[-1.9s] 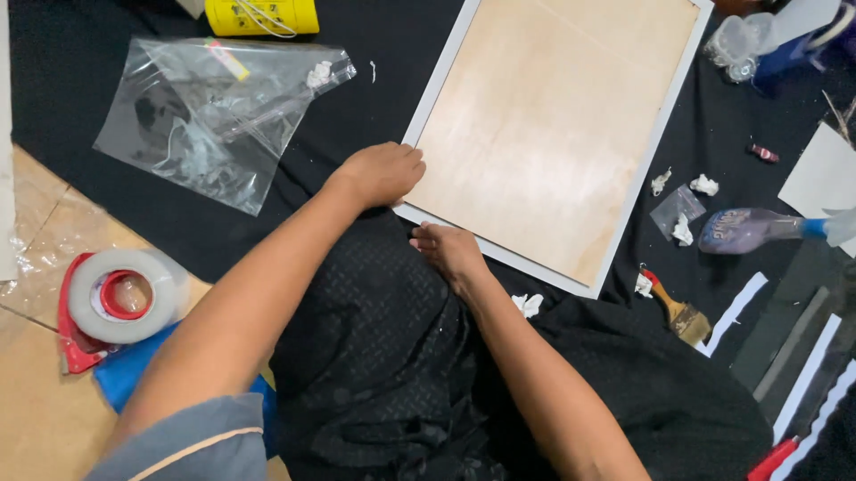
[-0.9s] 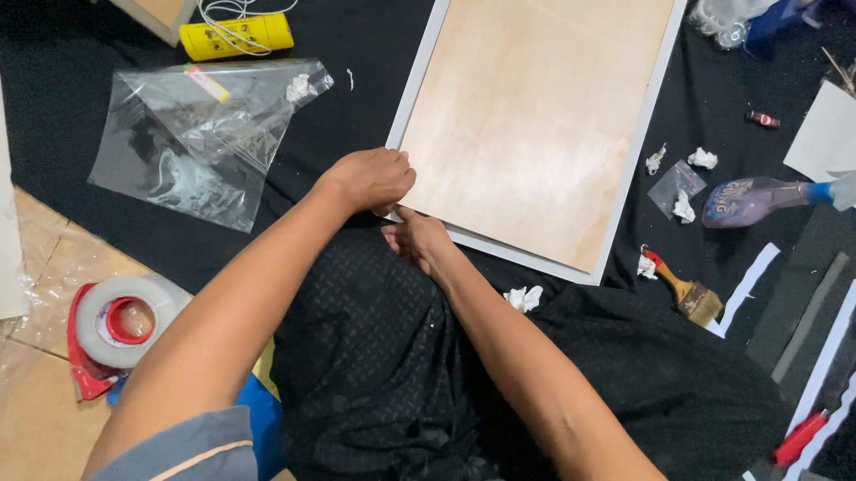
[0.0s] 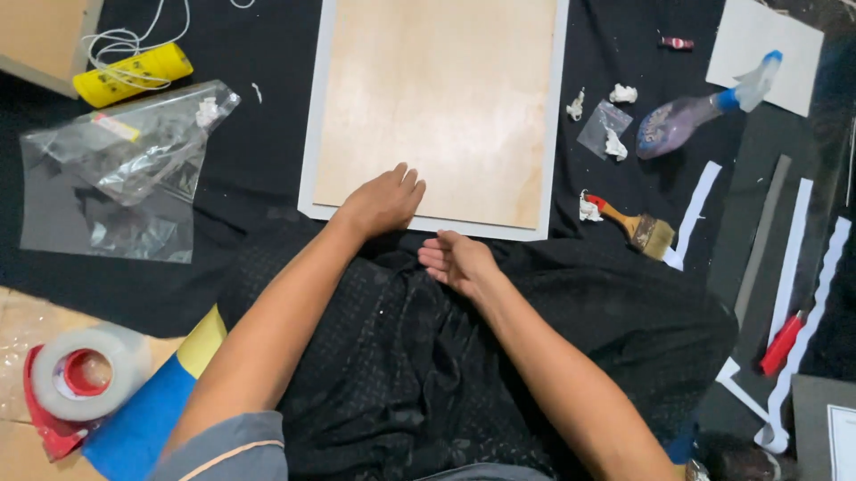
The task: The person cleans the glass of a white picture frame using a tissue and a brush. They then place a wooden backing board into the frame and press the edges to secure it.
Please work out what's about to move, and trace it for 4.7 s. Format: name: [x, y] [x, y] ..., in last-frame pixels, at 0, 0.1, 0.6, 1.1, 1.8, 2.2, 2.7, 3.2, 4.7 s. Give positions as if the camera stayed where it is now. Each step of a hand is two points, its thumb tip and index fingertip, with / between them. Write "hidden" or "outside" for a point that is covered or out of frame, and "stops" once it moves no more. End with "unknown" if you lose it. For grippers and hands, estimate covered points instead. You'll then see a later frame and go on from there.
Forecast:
wooden backing board: [439, 77] [441, 72] [441, 71] [445, 72] [444, 80] [443, 76] [443, 77] [444, 78] [458, 89]
white picture frame: [436, 83] [439, 78] [438, 77] [443, 77] [440, 85] [440, 81] [439, 81] [447, 82] [456, 92]
left hand: [413, 209]/[421, 186] [418, 204]/[431, 185] [414, 204]/[435, 186] [412, 212]/[435, 186] [494, 225]/[515, 199] [495, 223]/[522, 196] [496, 221]/[520, 196] [493, 226]/[513, 202] [349, 212]/[306, 193]
right hand: [440, 235]/[427, 246] [433, 236]/[418, 249] [433, 215]/[415, 237] [438, 225]/[419, 246] [539, 240]/[536, 250] [533, 232]/[531, 257] [530, 233]/[528, 256] [549, 227]/[553, 244] [546, 234]/[561, 203]

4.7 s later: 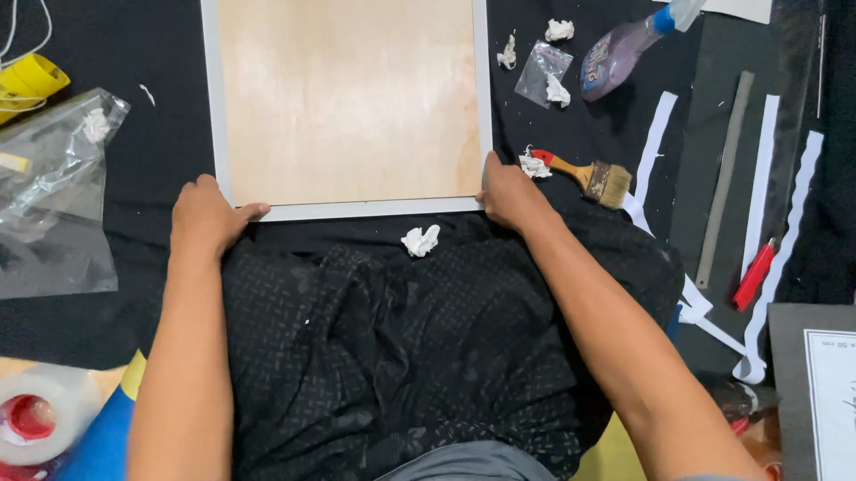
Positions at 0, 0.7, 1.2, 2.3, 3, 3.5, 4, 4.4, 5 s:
wooden backing board: [350, 53] [348, 57] [347, 58] [353, 68] [360, 67] [355, 67] [358, 65] [371, 61] [375, 59]
white picture frame: [349, 57] [346, 60] [345, 60] [352, 70] [358, 71] [350, 70] [352, 67] [364, 63] [368, 61]
left hand: [264, 210]/[214, 196] [277, 200]/[213, 189] [277, 196]/[210, 190] [462, 187]/[466, 169] [465, 187]/[469, 171] [467, 185]/[472, 172] [468, 185]/[472, 171] [460, 191]/[471, 174] [476, 190]/[478, 172]
right hand: [479, 200]/[493, 163] [482, 191]/[488, 163] [487, 187]/[491, 176] [484, 193]/[492, 196] [481, 203]/[487, 208] [470, 194]/[481, 220] [475, 198]/[485, 223] [499, 192]/[508, 191] [483, 184]/[505, 177]

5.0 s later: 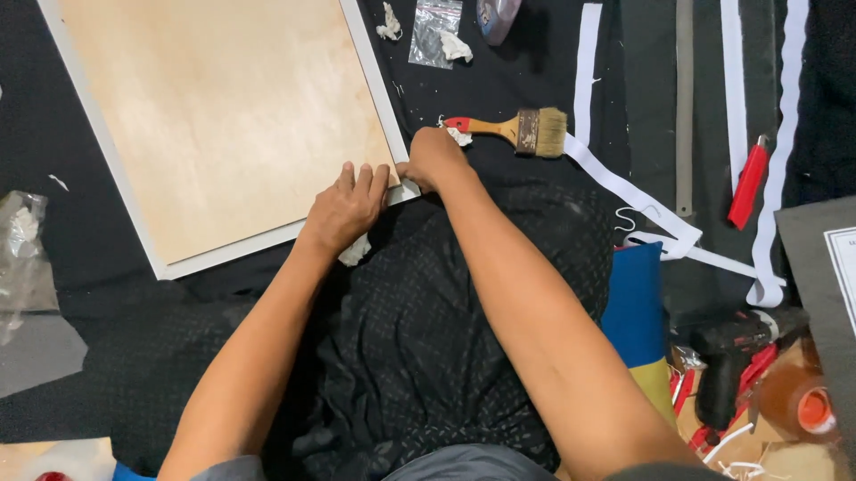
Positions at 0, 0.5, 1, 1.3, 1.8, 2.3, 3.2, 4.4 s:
wooden backing board: [225, 86] [230, 93] [231, 95] [212, 94] [210, 91] [206, 82] [95, 128] [114, 123]
white picture frame: [225, 88] [230, 95] [231, 98] [213, 96] [212, 92] [208, 83] [87, 133] [121, 118]
left hand: [386, 186]/[382, 166] [385, 186]/[382, 168] [381, 197]/[377, 179] [223, 222]/[163, 190] [159, 247]/[139, 257] [162, 250]/[163, 250] [116, 268]/[127, 254] [142, 251]/[151, 243]
right hand: [399, 175]/[425, 159] [398, 178]/[421, 170] [404, 180]/[424, 173] [378, 188]/[419, 166] [388, 184]/[418, 176] [388, 189]/[418, 177] [205, 258]/[148, 249] [206, 258]/[146, 249]

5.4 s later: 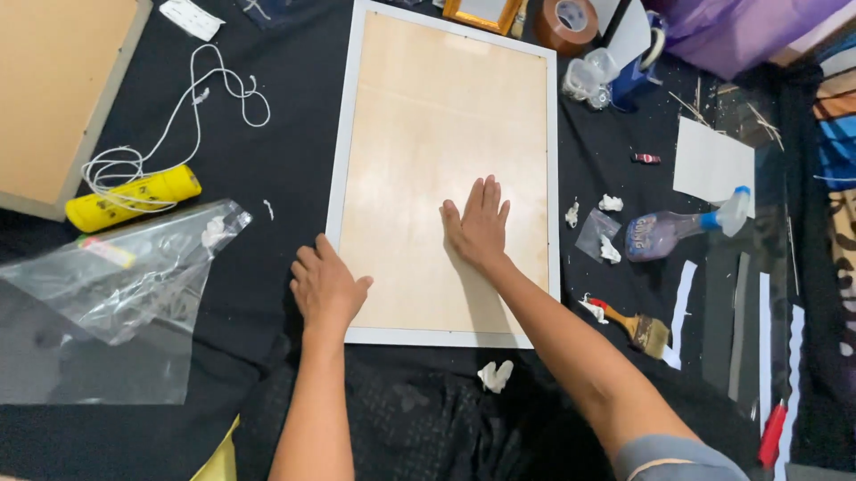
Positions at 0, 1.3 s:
wooden backing board: [448, 171] [481, 186]
white picture frame: [448, 171] [481, 186]
left hand: [368, 281]/[319, 240] [371, 272]/[308, 282]
right hand: [450, 203]/[480, 186] [561, 300]/[569, 308]

